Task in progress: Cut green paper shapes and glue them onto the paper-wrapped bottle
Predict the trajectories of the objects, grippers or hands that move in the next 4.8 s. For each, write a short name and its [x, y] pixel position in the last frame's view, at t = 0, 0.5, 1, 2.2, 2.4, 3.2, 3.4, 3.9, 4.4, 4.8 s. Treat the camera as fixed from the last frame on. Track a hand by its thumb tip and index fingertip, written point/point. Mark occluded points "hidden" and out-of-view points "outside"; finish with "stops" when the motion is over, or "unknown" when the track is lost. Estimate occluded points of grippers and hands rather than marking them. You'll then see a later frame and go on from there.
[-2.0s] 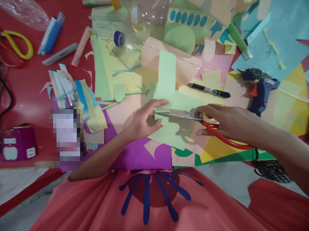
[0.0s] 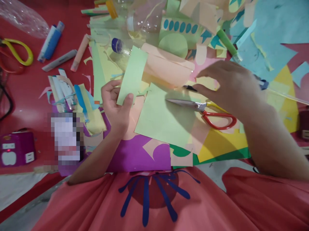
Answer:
light green paper strip: [132, 76] [114, 63] [128, 75] [149, 86] [151, 96] [150, 105] [149, 107] [145, 113] stops
plastic bottle wrapped in peach paper: [154, 62] [138, 52] [210, 100] [194, 99] [194, 102] [195, 111] [192, 114] [190, 115] stops
left hand: [134, 95]/[121, 84] [109, 86]/[109, 87] [127, 92]/[120, 90] [149, 107]/[142, 109] [151, 109]/[145, 112] [141, 112]/[140, 111] [152, 118]/[147, 102] [152, 124]/[152, 106] [152, 123]/[151, 105] [152, 125]/[149, 107]
right hand: [195, 82]/[194, 80] [155, 70]/[151, 51] [226, 113]/[227, 87] [198, 107]/[199, 90] [200, 110]/[199, 92] [200, 117]/[196, 99] [197, 120]/[194, 103] [197, 122]/[189, 104] [164, 124]/[168, 99] [163, 123]/[167, 105]

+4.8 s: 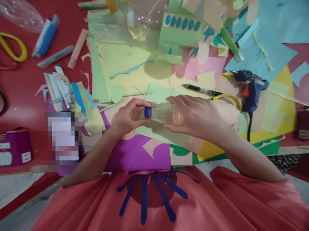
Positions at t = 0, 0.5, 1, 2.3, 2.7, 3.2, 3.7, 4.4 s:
plastic bottle wrapped in peach paper: [190, 114] [190, 113] [190, 113] [192, 109] [193, 110] [195, 107] stops
left hand: [152, 124]/[149, 107] [152, 125]/[150, 106] [153, 123]/[150, 104] [143, 108]/[145, 110] [144, 108]/[147, 110] [147, 110]/[150, 108] [149, 111]/[145, 112] [149, 117]/[144, 116]
right hand: [163, 123]/[167, 105] [158, 124]/[165, 102] [160, 122]/[166, 107] [162, 121]/[167, 107] [164, 121]/[167, 108] [165, 119]/[169, 104] [165, 120]/[167, 106] [163, 113]/[167, 102]

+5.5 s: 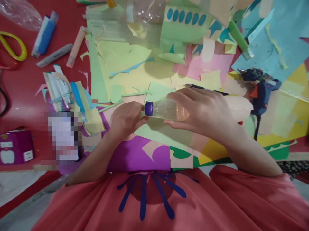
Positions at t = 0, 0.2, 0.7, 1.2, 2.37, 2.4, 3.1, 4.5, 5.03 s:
light green paper strip: [144, 109] [144, 108] [144, 108] [144, 108] [145, 106] [145, 106] [146, 103] [146, 104] [147, 106]
left hand: [150, 116]/[144, 112] [147, 113]/[141, 119] [147, 115]/[138, 123] [147, 106]/[139, 113] [145, 111]/[135, 114] [145, 111]/[135, 114] [149, 107]/[137, 112] [149, 113]/[135, 115] [147, 117]/[143, 104]
right hand: [163, 116]/[170, 101] [163, 118]/[170, 102] [164, 117]/[170, 102] [162, 115]/[167, 100] [164, 115]/[158, 104] [164, 115]/[159, 104] [163, 114]/[163, 102] [161, 115]/[160, 104] [166, 114]/[157, 105]

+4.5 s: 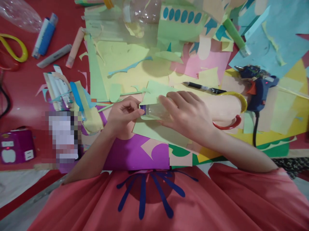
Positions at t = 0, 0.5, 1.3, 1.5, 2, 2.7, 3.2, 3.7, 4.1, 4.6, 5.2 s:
light green paper strip: [144, 103] [145, 104] [143, 106] [149, 110] [151, 110] [157, 109] [159, 108] stops
plastic bottle wrapped in peach paper: [192, 108] [195, 107] [192, 54] [192, 58] stops
black pen: [204, 88] [204, 88] [202, 87] [202, 87] [201, 87] [229, 80] [192, 112] [185, 116] stops
left hand: [147, 111]/[134, 113] [145, 115]/[142, 102] [146, 109]/[134, 93] [146, 110]/[136, 90] [149, 114]/[148, 103] [160, 121]/[163, 103] [160, 119]/[156, 96] stops
right hand: [159, 114]/[158, 102] [164, 113]/[155, 103] [159, 72]/[152, 41] [170, 77]/[167, 72] [197, 88]/[195, 88] [204, 99]/[201, 95] [165, 106]/[169, 106] [163, 111]/[167, 112] [162, 113]/[164, 113] [161, 112]/[164, 113] [160, 115]/[164, 116]

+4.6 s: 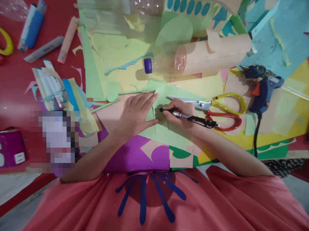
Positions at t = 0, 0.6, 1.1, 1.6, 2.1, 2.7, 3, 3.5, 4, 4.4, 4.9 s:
black pen: [185, 117] [185, 116] [192, 115] [191, 115] [191, 116] [194, 117] [196, 117] [186, 119] [196, 119] [193, 120] [198, 117]
right hand: [161, 113]/[164, 114] [161, 115]/[165, 117] [167, 109]/[170, 113] [166, 109]/[169, 111] [167, 109]/[170, 112] [170, 110]/[175, 114] [172, 110]/[177, 115] [164, 117]/[167, 120] [168, 117]/[173, 119] [167, 117]/[174, 120] [170, 113]/[176, 117]

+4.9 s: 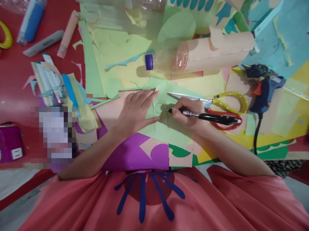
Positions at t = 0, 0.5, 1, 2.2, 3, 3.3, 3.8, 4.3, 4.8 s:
black pen: [198, 116] [195, 119] [197, 115] [189, 118] [190, 116] [192, 116] [190, 117] stops
right hand: [171, 111]/[176, 115] [170, 115]/[175, 118] [172, 110]/[176, 115] [165, 113]/[169, 118] [165, 114]/[168, 118] [163, 118]/[170, 122] [162, 120]/[168, 123] [159, 116]/[170, 122] [159, 119]/[171, 124]

